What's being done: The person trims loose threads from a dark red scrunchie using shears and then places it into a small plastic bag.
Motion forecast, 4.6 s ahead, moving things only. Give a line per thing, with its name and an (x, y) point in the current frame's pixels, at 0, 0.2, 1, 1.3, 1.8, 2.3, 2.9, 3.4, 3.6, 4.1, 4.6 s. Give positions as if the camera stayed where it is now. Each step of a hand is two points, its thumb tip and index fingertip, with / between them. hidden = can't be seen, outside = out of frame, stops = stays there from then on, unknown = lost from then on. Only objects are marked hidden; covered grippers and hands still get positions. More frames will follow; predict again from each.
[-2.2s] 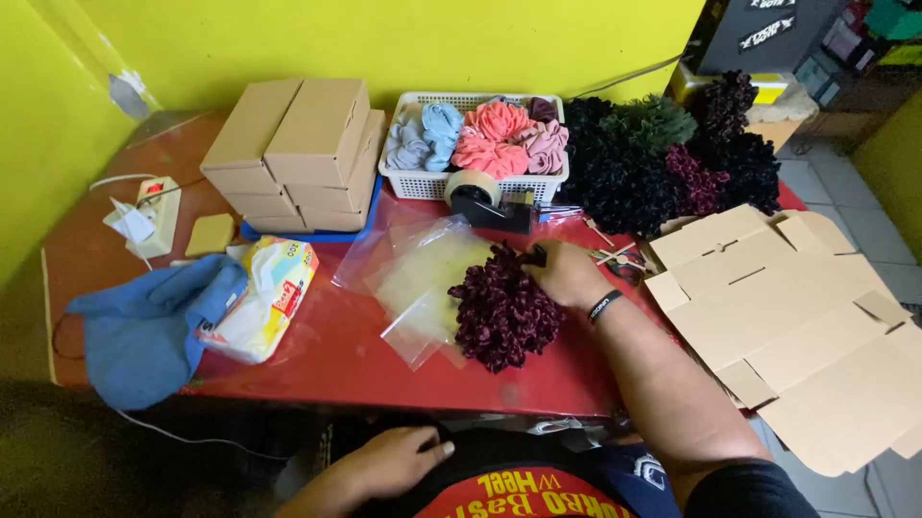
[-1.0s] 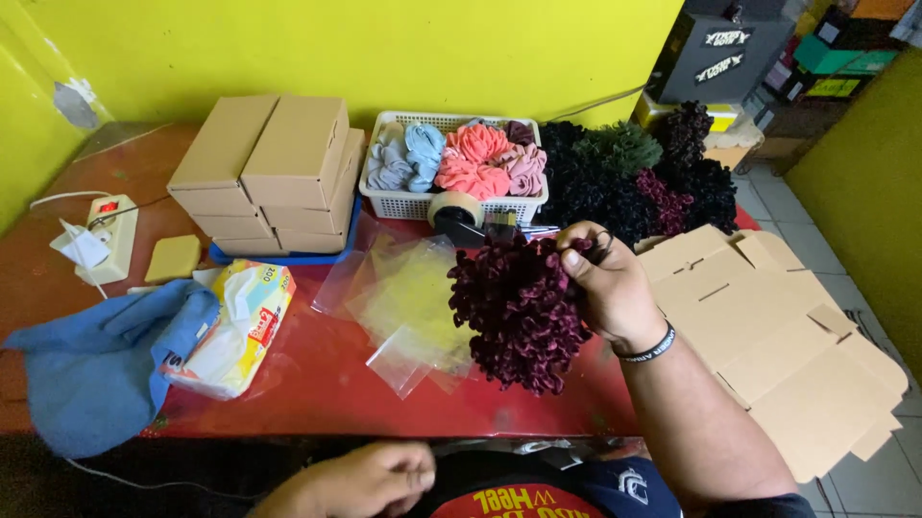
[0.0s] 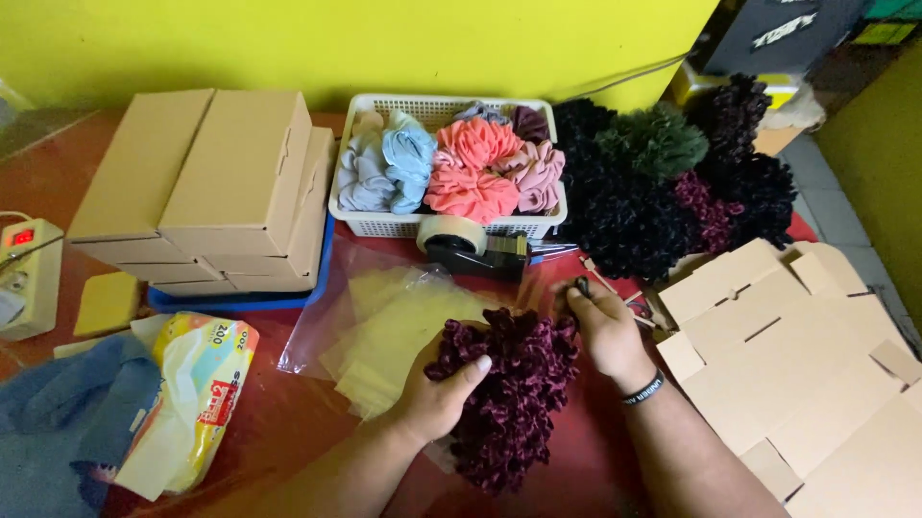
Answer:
small black thread snips: (581, 289) (583, 290) (553, 292) (554, 319) (546, 341) (541, 325) (534, 327) (534, 328) (533, 328) (527, 332) (523, 334)
left hand: (485, 358)/(497, 340) (486, 351)/(497, 349) (494, 359)/(502, 356) (488, 346)/(468, 377) (501, 336)/(521, 319) (506, 360)/(506, 315) (495, 360)/(482, 312) (477, 338)/(476, 335) (477, 338)/(473, 329) (487, 345)/(484, 336) (482, 352)/(477, 327)
right hand: (572, 290)/(550, 293) (580, 284)/(554, 297) (574, 293)/(577, 292) (559, 327)/(565, 318) (560, 350)/(525, 331) (538, 333)/(521, 319) (528, 335)/(517, 321) (527, 335)/(517, 322) (528, 336)/(518, 323) (520, 339)/(511, 326) (516, 342)/(506, 327)

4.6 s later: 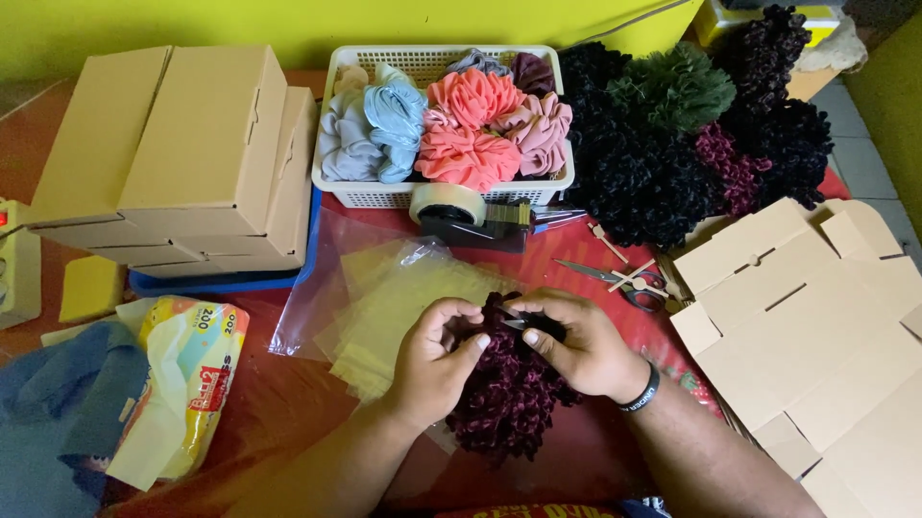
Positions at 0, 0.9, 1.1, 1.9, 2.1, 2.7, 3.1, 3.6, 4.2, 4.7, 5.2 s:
small black thread snips: (527, 322) (524, 325) (526, 327) (534, 324) (535, 315) (518, 335) (517, 332) (516, 333) (537, 301) (540, 299) (540, 294)
left hand: (483, 338)/(477, 312) (482, 332)/(482, 308) (487, 333)/(488, 318) (485, 330)/(490, 319) (484, 322)/(485, 307) (477, 319)/(482, 310) (478, 323)/(485, 315) (483, 326)/(489, 323) (485, 331)/(487, 317) stops
right hand: (519, 331)/(508, 314) (518, 331)/(505, 311) (518, 333)/(505, 316) (523, 330)/(514, 313) (526, 321)/(513, 301) (509, 345)/(499, 324) (508, 337)/(498, 316) (510, 343)/(497, 318) (538, 305)/(526, 321) (539, 305)/(517, 306) (545, 304)/(519, 303)

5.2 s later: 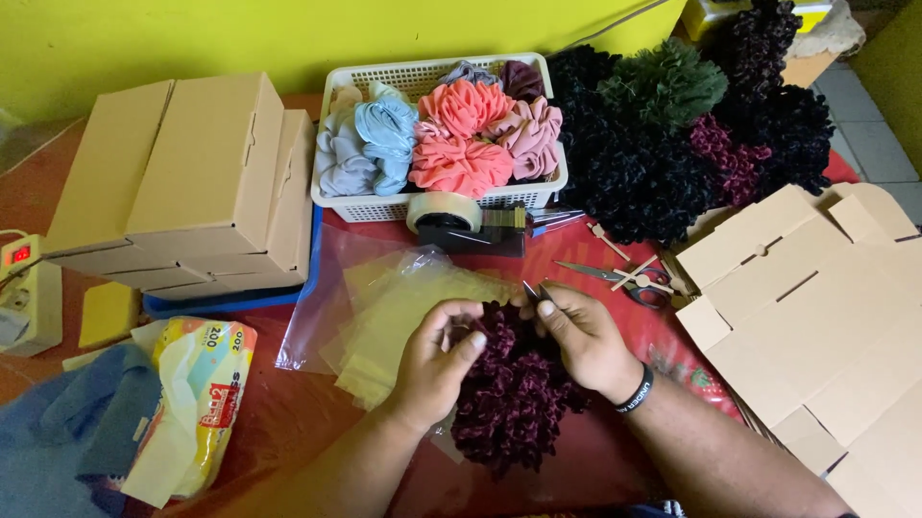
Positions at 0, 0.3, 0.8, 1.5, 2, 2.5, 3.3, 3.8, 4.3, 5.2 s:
dark red ruffled scrunchie: (510, 388) (513, 389) (500, 380) (501, 385) (506, 395) (510, 402) (512, 408) (490, 323) (495, 337) (494, 340)
small black thread snips: (536, 295) (532, 299) (538, 316) (534, 322) (527, 329) (519, 340) (519, 340) (552, 329) (527, 351) (520, 371)
left hand: (481, 338)/(481, 311) (508, 360)/(490, 310) (479, 334)/(482, 317) (476, 334)/(474, 315) (480, 335)/(478, 326) (485, 332)/(486, 332) (486, 338)/(497, 338) (472, 353)/(458, 345) (474, 354)/(455, 354) (469, 352)/(452, 353)
right hand: (540, 304)/(516, 306) (542, 303)/(538, 337) (524, 324)/(512, 301) (527, 338)/(512, 299) (520, 335)/(503, 309) (519, 342)/(496, 320) (516, 345)/(496, 320) (549, 343)/(530, 302) (523, 365)/(505, 337) (517, 384)/(494, 338)

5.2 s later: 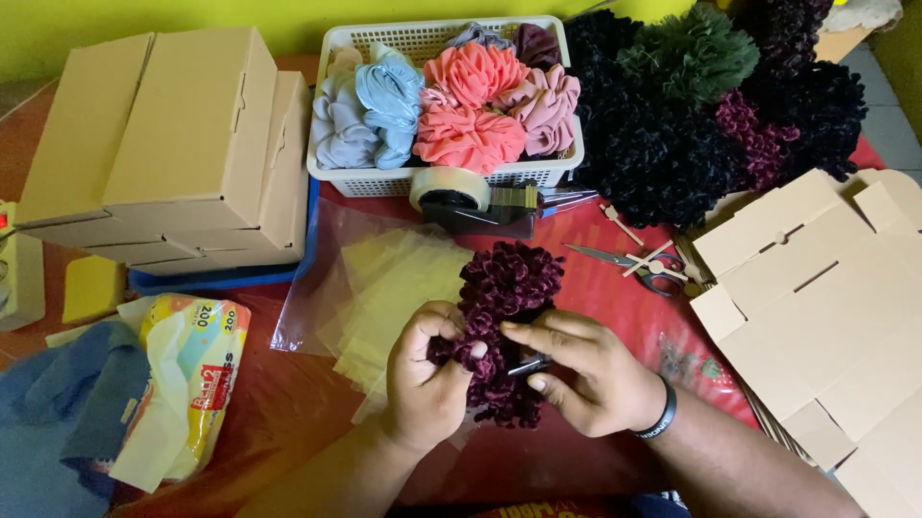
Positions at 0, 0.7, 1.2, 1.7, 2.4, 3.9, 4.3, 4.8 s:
dark red ruffled scrunchie: (506, 331) (498, 327) (504, 330) (520, 342) (517, 338) (523, 342) stops
small black thread snips: (533, 364) (580, 326) hidden hidden (548, 322) (540, 348) (539, 334) (551, 313)
left hand: (478, 343)/(460, 342) (465, 313)/(451, 309) (472, 308)/(460, 302) (489, 317)/(478, 311) (513, 338)/(494, 312) (486, 326)/(492, 305) (487, 347)/(503, 323) (508, 342)/(507, 328)
right hand: (529, 378)/(506, 329) (584, 285)/(585, 246) (540, 357)/(547, 291) (505, 359)/(490, 347) (520, 335)/(519, 297) (513, 343)/(510, 350) (516, 335)/(511, 331) (532, 330)/(523, 294)

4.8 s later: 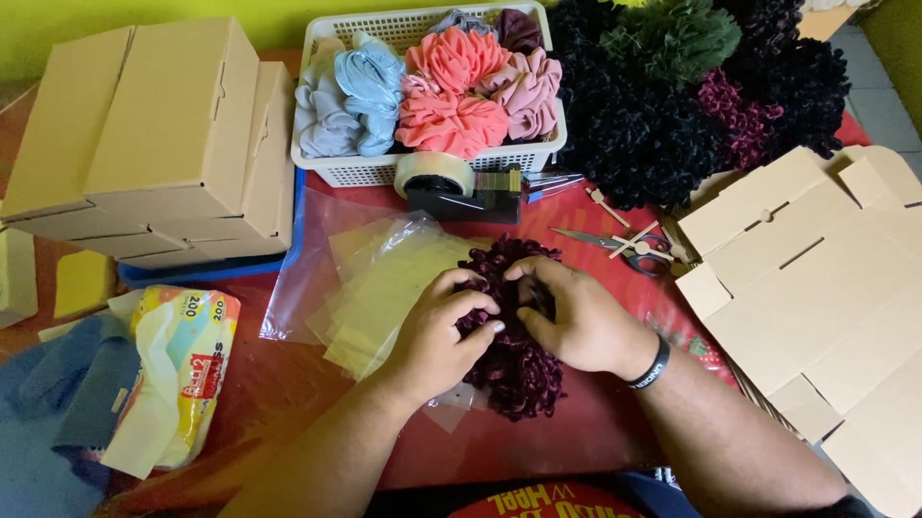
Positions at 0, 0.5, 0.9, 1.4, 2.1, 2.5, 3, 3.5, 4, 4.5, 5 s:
small black thread snips: (536, 295) (545, 291) (545, 289) (545, 295) (538, 291) (525, 311) (517, 310) (514, 314) (516, 314) (523, 304) (519, 310)
left hand: (494, 325)/(492, 310) (484, 323)/(488, 314) (482, 307)/(479, 305) (499, 322)/(495, 302) (489, 316)/(486, 310) stops
right hand: (518, 312)/(508, 276) (531, 301)/(513, 257) (530, 299)/(514, 251) (531, 301)/(513, 260) (525, 309)/(507, 272) (512, 321)/(499, 303) (501, 320)/(491, 300) (501, 319)/(491, 308) (503, 319)/(494, 312) (508, 313)/(502, 298) (504, 321)/(499, 307)

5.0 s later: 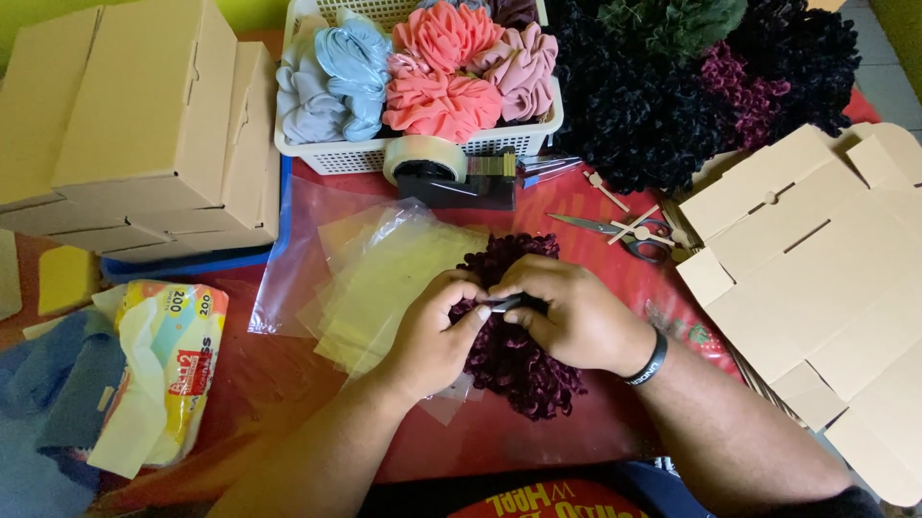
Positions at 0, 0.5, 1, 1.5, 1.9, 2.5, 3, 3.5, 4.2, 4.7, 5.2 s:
dark red ruffled scrunchie: (520, 329) (518, 323) (517, 332) (552, 289) (555, 311) stops
small black thread snips: (516, 302) (567, 242) hidden hidden hidden hidden hidden hidden hidden hidden hidden
clear plastic bag: hidden hidden hidden (426, 344) (426, 344) (340, 326) (316, 298) (337, 303) (360, 289) stops
clear plastic bag: hidden hidden hidden hidden hidden (394, 433) (389, 403) (395, 405) (530, 387) (493, 276) (460, 305)
left hand: (484, 306)/(485, 301) (477, 309)/(474, 270) (491, 322)/(486, 264) (399, 272)/(387, 242) (434, 415)/(411, 342) (296, 377)/(299, 365) (318, 349)/(334, 323) (350, 343)/(360, 321) (468, 377)/(433, 280) (431, 269)/(441, 265) (424, 268)/(426, 269)
right hand: (501, 314)/(495, 299) (552, 253)/(552, 223) (514, 301)/(515, 275) (569, 236)/(572, 214) (598, 233)/(601, 202) (514, 462)/(500, 451) (399, 456)/(381, 418) (486, 407)/(484, 403) (540, 325)/(518, 312) (544, 245)/(539, 241) (518, 291)/(517, 291)

